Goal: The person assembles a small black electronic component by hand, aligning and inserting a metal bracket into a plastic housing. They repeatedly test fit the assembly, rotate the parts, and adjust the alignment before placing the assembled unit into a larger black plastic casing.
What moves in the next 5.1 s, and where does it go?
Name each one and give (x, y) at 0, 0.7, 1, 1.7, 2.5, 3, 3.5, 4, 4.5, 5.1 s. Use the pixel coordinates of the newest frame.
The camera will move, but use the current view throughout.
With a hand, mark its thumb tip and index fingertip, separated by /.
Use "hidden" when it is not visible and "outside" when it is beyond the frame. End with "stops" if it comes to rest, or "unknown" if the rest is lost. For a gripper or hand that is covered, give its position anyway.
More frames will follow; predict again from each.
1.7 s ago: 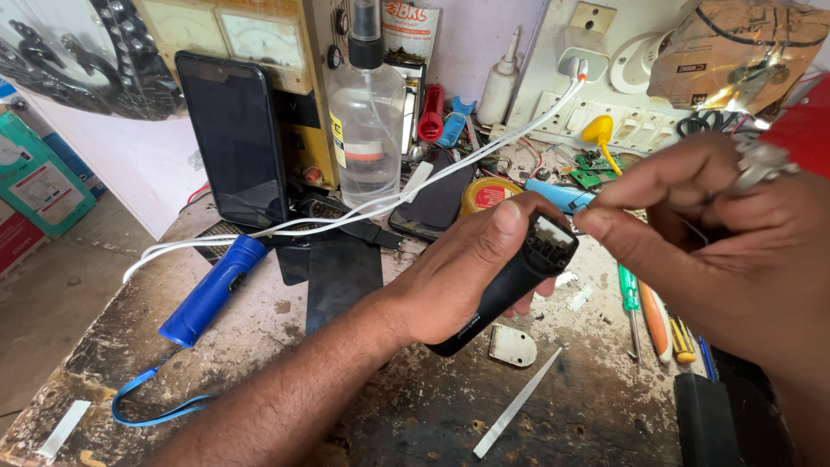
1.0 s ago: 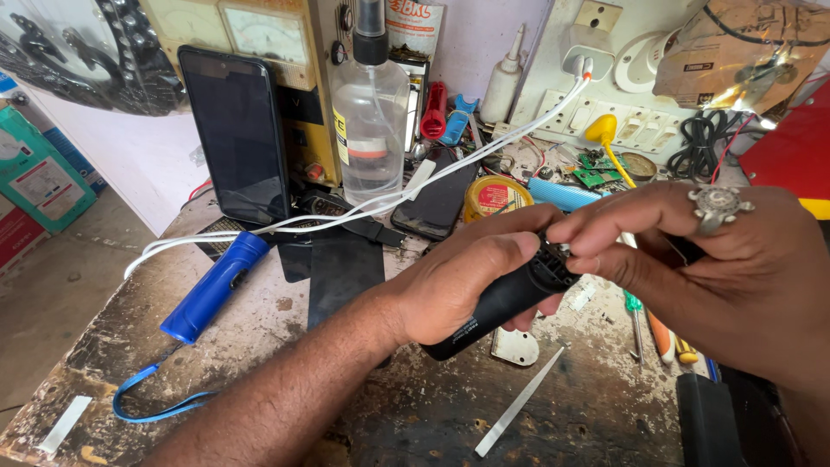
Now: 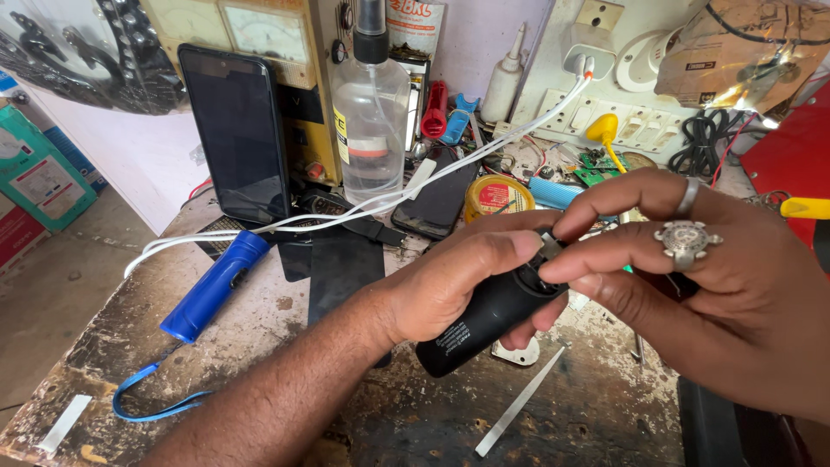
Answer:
black hair trimmer body: (493, 309) (508, 301) (527, 282) (529, 246) (531, 236) (526, 228) (523, 220) stops
small cutter blade with black plastic holder: hidden hidden hidden hidden hidden hidden (625, 190) (596, 201) (598, 177) (586, 222)
left hand: (527, 231)/(576, 247) (533, 259)/(576, 253) (530, 261)/(568, 246) (528, 257)/(555, 215) (523, 247)/(538, 224) (517, 244)/(540, 206) (524, 231)/(529, 193) (525, 233)/(533, 196) (525, 229)/(525, 186) (530, 238)/(523, 173)
right hand: (595, 278)/(561, 271) (609, 272)/(576, 260) (605, 274)/(590, 263) (574, 256)/(591, 249) (593, 252)/(584, 209) (618, 212)/(597, 188) (659, 192)/(641, 150) (628, 216)/(603, 162) (621, 197)/(612, 162) (619, 234)/(602, 211)

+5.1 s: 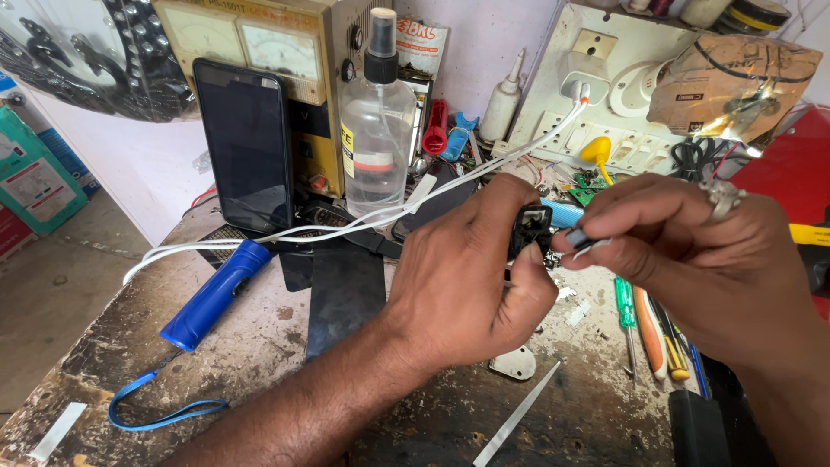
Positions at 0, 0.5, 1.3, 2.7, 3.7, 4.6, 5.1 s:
black hair trimmer body: (527, 233) (515, 241) (496, 253) (492, 252) (554, 270) (543, 276) (540, 280)
small cutter blade with black plastic holder: (584, 241) (581, 260) (582, 251) (580, 251) (573, 271) hidden hidden
left hand: (530, 255)/(525, 193) (544, 269)/(543, 217) (542, 259)/(542, 197) (545, 275)/(539, 221) (538, 288)/(541, 244) (533, 293)/(571, 209) (522, 289)/(557, 248)
right hand: (614, 254)/(599, 231) (607, 256)/(612, 244) (608, 250)/(617, 236) (603, 257)/(614, 237) (595, 279)/(600, 258) (574, 268)/(569, 260) (565, 267)/(580, 220)

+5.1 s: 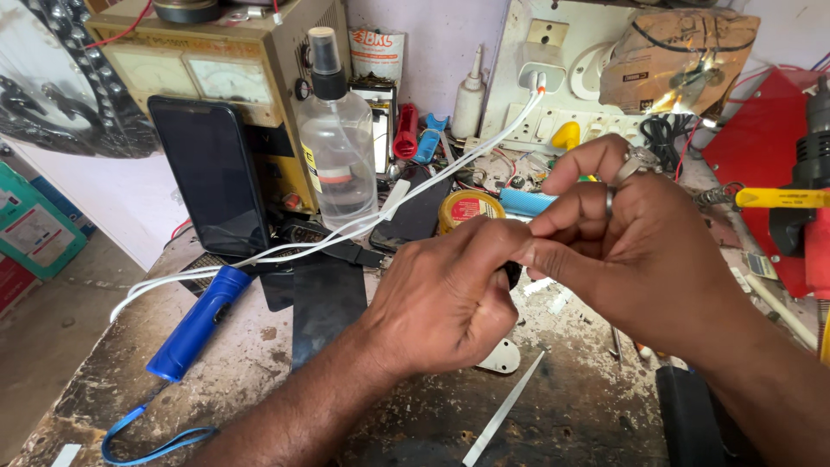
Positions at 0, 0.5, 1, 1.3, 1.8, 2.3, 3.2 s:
black hair trimmer body: (510, 272) (473, 254) (463, 241) (458, 238) (455, 233) (472, 250) (476, 254)
small cutter blade with black plastic holder: hidden (503, 231) (488, 217) (484, 212) (479, 206) (509, 219) (509, 229)
rounded metal blade plate: (501, 357) (501, 357) (501, 357) (492, 356) (553, 222) (495, 244) (492, 253)
left hand: (494, 283)/(521, 239) (460, 260)/(474, 237) (451, 245)/(464, 221) (446, 242)/(459, 220) (441, 235)/(455, 210) (467, 263)/(485, 227) (460, 275)/(483, 232)
right hand: (536, 256)/(546, 207) (525, 245)/(519, 225) (515, 354)/(498, 335) (517, 378)/(526, 354) (563, 210)/(546, 186) (520, 248)/(514, 216) (516, 261)/(517, 231)

